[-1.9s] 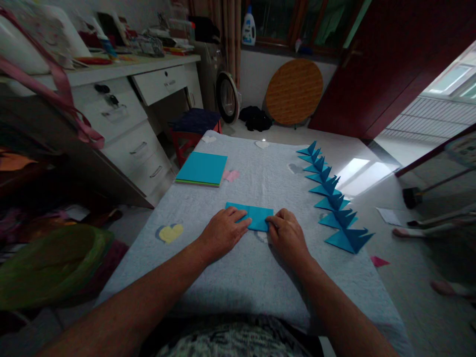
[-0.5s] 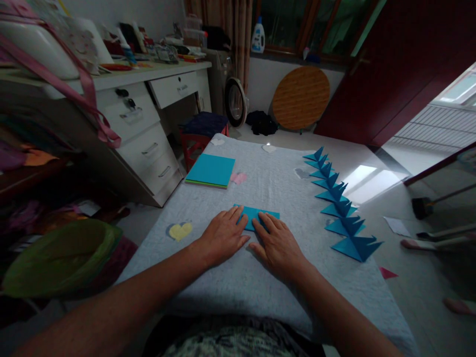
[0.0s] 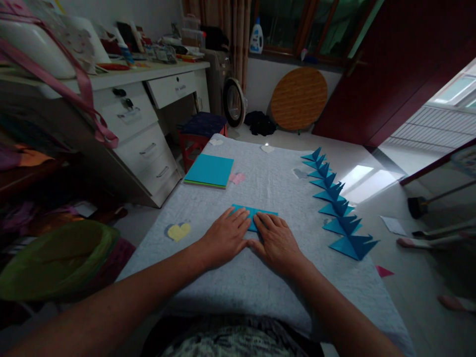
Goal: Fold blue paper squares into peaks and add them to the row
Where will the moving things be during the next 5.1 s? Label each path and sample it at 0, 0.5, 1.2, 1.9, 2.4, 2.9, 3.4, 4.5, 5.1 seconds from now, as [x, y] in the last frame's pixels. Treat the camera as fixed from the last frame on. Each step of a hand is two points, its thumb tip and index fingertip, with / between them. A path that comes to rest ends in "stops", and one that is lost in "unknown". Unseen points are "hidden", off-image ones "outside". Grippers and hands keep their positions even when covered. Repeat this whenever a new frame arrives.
left hand: [250, 242]/[251, 221] [241, 256]/[243, 230] [234, 249]/[231, 230] [228, 242]/[227, 230] [247, 232]/[247, 201] [236, 214]/[242, 218] [238, 232]/[245, 228] [248, 243]/[245, 246] [245, 246]/[245, 248]
right hand: [246, 240]/[251, 219] [244, 253]/[245, 225] [260, 260]/[256, 233] [284, 246]/[283, 241] [273, 220]/[276, 206] [278, 225]/[273, 218] [270, 237]/[260, 228] [269, 234]/[258, 225] [270, 237]/[265, 236]

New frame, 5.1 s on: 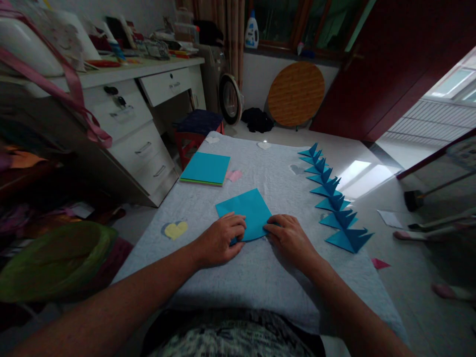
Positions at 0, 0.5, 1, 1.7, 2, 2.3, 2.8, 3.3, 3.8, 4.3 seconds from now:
left hand: [242, 243]/[241, 244] [245, 236]/[244, 238] [244, 225]/[239, 229] [237, 220]/[231, 223] [235, 218]/[231, 222] [235, 216]/[231, 221] [235, 217]/[231, 219] [233, 216]/[239, 210] [245, 235]/[251, 226] [253, 255]/[259, 230]
right hand: [267, 233]/[262, 232] [270, 231]/[265, 231] [272, 230]/[268, 230] [272, 227]/[272, 232] stops

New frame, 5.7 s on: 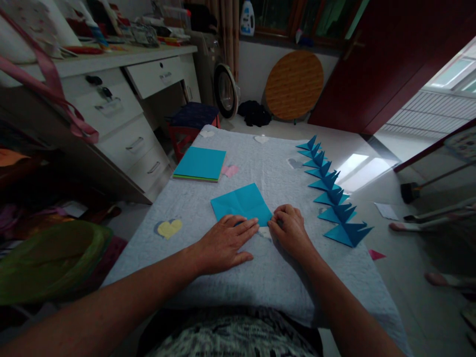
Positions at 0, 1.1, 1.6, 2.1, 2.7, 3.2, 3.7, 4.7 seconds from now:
right hand: [271, 221]/[272, 226] [272, 224]/[276, 218] [275, 222]/[274, 225] [276, 221]/[273, 225] [277, 222]/[277, 222] [284, 223]/[274, 221] [259, 232]/[252, 232] [264, 248]/[263, 229]

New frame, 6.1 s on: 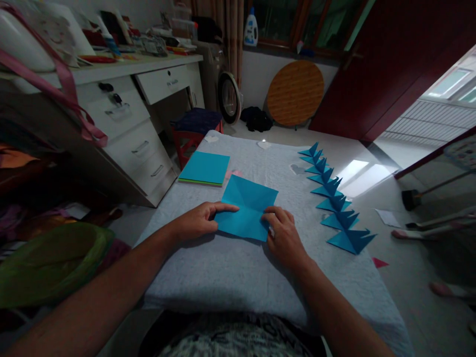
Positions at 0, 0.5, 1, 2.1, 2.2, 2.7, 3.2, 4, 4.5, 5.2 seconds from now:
left hand: [219, 229]/[239, 210] [224, 235]/[242, 211] [236, 233]/[232, 237] [236, 224]/[231, 228] [235, 223]/[230, 227] [233, 221]/[227, 227] [233, 219]/[228, 225] [231, 219]/[228, 222] [233, 221]/[240, 221] [257, 267]/[258, 232]
right hand: [270, 229]/[259, 222] [263, 229]/[257, 229] [267, 231]/[259, 229] [271, 231]/[268, 233] stops

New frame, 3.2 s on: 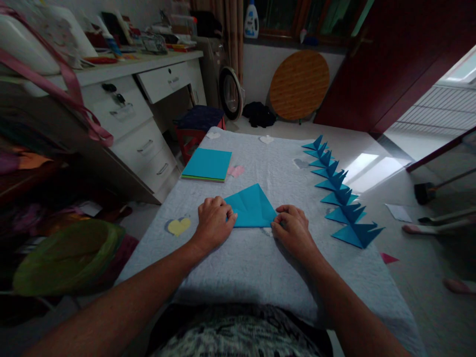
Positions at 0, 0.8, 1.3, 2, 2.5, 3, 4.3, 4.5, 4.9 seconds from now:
left hand: [236, 214]/[231, 220] [234, 214]/[231, 217] [235, 215]/[242, 216] [260, 260]/[261, 226] [260, 262]/[263, 228] [263, 265]/[267, 231] [269, 264]/[272, 229] stops
right hand: [275, 224]/[275, 228] [275, 223]/[275, 227] [275, 223]/[275, 227] [275, 223]/[274, 228] [275, 222]/[275, 227] [284, 224]/[282, 224] [278, 223]/[280, 226] [283, 221]/[282, 222] [294, 221]/[284, 218]

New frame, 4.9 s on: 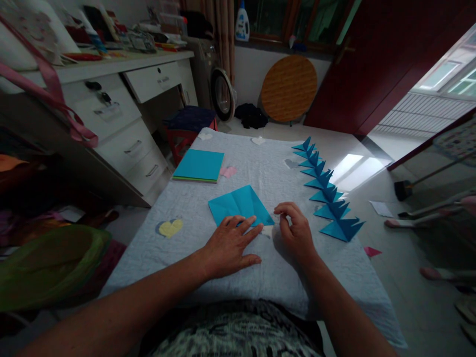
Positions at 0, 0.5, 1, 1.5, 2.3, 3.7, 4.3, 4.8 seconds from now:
left hand: [260, 261]/[263, 228] [257, 259]/[260, 225] [254, 256]/[256, 227] [257, 226]/[256, 223] [258, 221]/[253, 220] stops
right hand: [284, 219]/[275, 216] [275, 223]/[270, 219] [270, 224]/[267, 225] [269, 226]/[265, 223] [269, 221]/[268, 225] [280, 224]/[273, 217] [273, 223]/[268, 221] [273, 222]/[270, 225]

